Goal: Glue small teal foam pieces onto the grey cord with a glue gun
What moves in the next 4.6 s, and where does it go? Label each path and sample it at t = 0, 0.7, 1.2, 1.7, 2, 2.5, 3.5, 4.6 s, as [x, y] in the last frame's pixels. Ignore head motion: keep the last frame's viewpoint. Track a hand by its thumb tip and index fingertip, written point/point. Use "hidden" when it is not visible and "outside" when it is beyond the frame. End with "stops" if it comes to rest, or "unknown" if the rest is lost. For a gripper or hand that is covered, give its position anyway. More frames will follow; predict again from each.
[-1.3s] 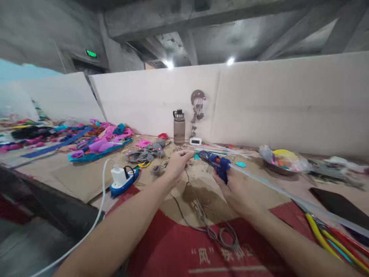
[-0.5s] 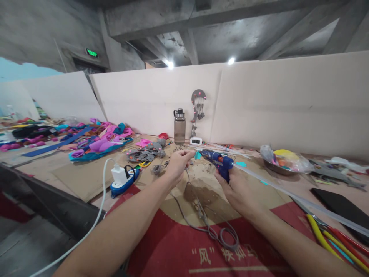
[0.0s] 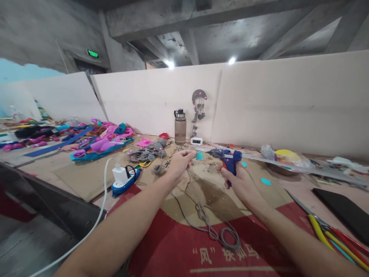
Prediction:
blue hot glue gun: [228, 167] [238, 173] hidden hidden hidden hidden hidden hidden
small teal foam piece: [199, 156] [209, 160] [210, 162] [213, 161] [214, 162] [213, 163] [215, 164] [212, 167]
grey cord: [208, 223] [212, 229] [215, 230] stops
left hand: [197, 152]/[196, 156] [206, 159]/[207, 160] [209, 158]/[208, 160] [210, 159]/[209, 162] [211, 160]/[210, 164] [212, 161]/[210, 166] [217, 164]/[213, 166] [212, 163]/[209, 166]

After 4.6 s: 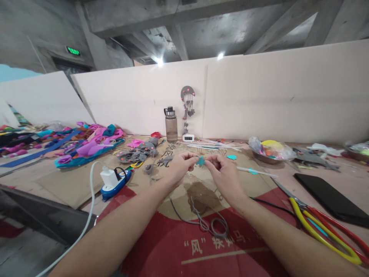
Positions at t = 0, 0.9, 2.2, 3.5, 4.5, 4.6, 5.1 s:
left hand: [200, 158]/[198, 161] [204, 159]/[201, 162] [201, 159]/[199, 160] [201, 167]/[201, 166] [204, 167]/[203, 169] [205, 167]/[204, 170] [200, 168]/[201, 164]
right hand: [207, 161]/[207, 162] [204, 160]/[205, 161] [206, 162]/[206, 164] [206, 162]/[205, 164] [207, 164]/[208, 169] stops

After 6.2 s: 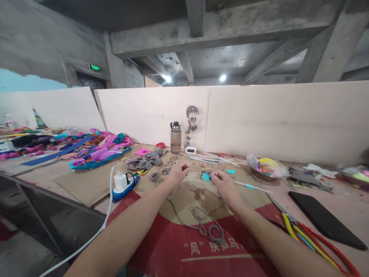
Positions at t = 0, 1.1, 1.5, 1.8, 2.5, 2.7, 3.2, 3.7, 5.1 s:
small teal foam piece: [206, 177] [206, 178] [207, 178] [206, 181] [204, 180] [204, 179] [203, 180] [204, 185] [159, 149]
grey cord: [204, 228] [203, 226] [201, 222] [199, 220] [201, 223] [203, 225] [203, 228] [203, 229] [203, 219]
left hand: [189, 170]/[190, 172] [185, 166]/[187, 170] [192, 166]/[190, 176] [192, 167]/[191, 172] [194, 166]/[195, 175] [200, 176]/[202, 177] [202, 183]/[204, 182] [201, 183]/[204, 184] [158, 148]/[155, 149]
right hand: [211, 175]/[213, 180] [212, 177]/[212, 181] [212, 177]/[213, 181] [210, 179]/[211, 183] [209, 178]/[210, 183] [208, 178]/[209, 182] [208, 180]/[208, 183] [206, 182]/[205, 184] [201, 185]/[196, 190]

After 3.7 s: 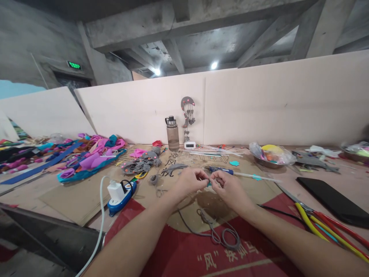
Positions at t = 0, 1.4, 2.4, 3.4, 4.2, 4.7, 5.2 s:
blue hot glue gun: [220, 170] [220, 170] [225, 157] [225, 156] [219, 160] [215, 162] [215, 164]
small teal foam piece: [209, 183] [155, 149] [183, 155] [184, 158] [185, 158] [188, 159] [191, 162]
grey cord: [215, 233] [214, 224] [202, 220] [199, 217] [200, 218] [203, 223] [204, 224]
left hand: [206, 182]/[209, 182] [154, 148]/[151, 150] [183, 153]/[180, 156] [184, 154]/[181, 159] [185, 154]/[183, 158] [188, 156]/[186, 160] [191, 158]/[189, 162]
right hand: [212, 180]/[211, 182] [208, 187]/[203, 192] [226, 169]/[226, 168] [223, 164]/[221, 162] unknown

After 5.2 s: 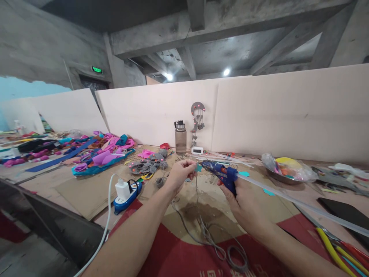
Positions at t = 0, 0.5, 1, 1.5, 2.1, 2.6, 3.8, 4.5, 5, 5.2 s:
small teal foam piece: [199, 168] [199, 168] [198, 168] [198, 167] [198, 168] [197, 166] [213, 177] stops
grey cord: [209, 236] [209, 236] [209, 236] [208, 235] [208, 235] [207, 234] [220, 245] stops
left hand: [199, 164]/[196, 167] [198, 165]/[196, 168] [198, 164]/[196, 168] [198, 163]/[196, 167] [198, 164]/[196, 167] [196, 163]/[195, 166] [212, 176]/[211, 175] stops
right hand: [223, 185]/[220, 179] [222, 185]/[220, 181] [222, 185]/[219, 179] [222, 186]/[220, 180] [222, 185]/[219, 179] [228, 178]/[226, 179] [216, 177]/[217, 179] [218, 175]/[218, 181] [217, 176]/[215, 180] [216, 178]/[215, 180]

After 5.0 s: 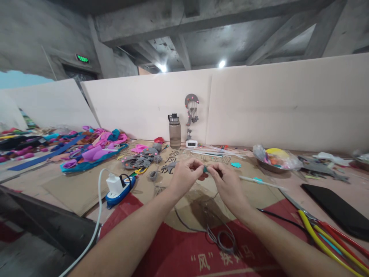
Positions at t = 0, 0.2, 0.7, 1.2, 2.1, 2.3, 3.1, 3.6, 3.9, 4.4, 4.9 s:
left hand: [206, 167]/[204, 168] [206, 166]/[204, 168] [204, 167]/[203, 168] [207, 167]/[205, 168] [207, 165]/[205, 169] [207, 166]/[206, 168] [204, 165]/[207, 170] [208, 170]/[206, 174] [200, 159]/[203, 168] [207, 166]/[208, 173] [210, 170]/[208, 173]
right hand: [209, 167]/[207, 172] [208, 169]/[207, 172] [209, 168]/[210, 176] [209, 169]/[209, 177] [209, 168]/[212, 176] [209, 168]/[213, 177] [211, 169]/[212, 172] [208, 173]/[209, 176] [210, 171]/[212, 175] [212, 171]/[214, 175] [209, 172]/[210, 175]

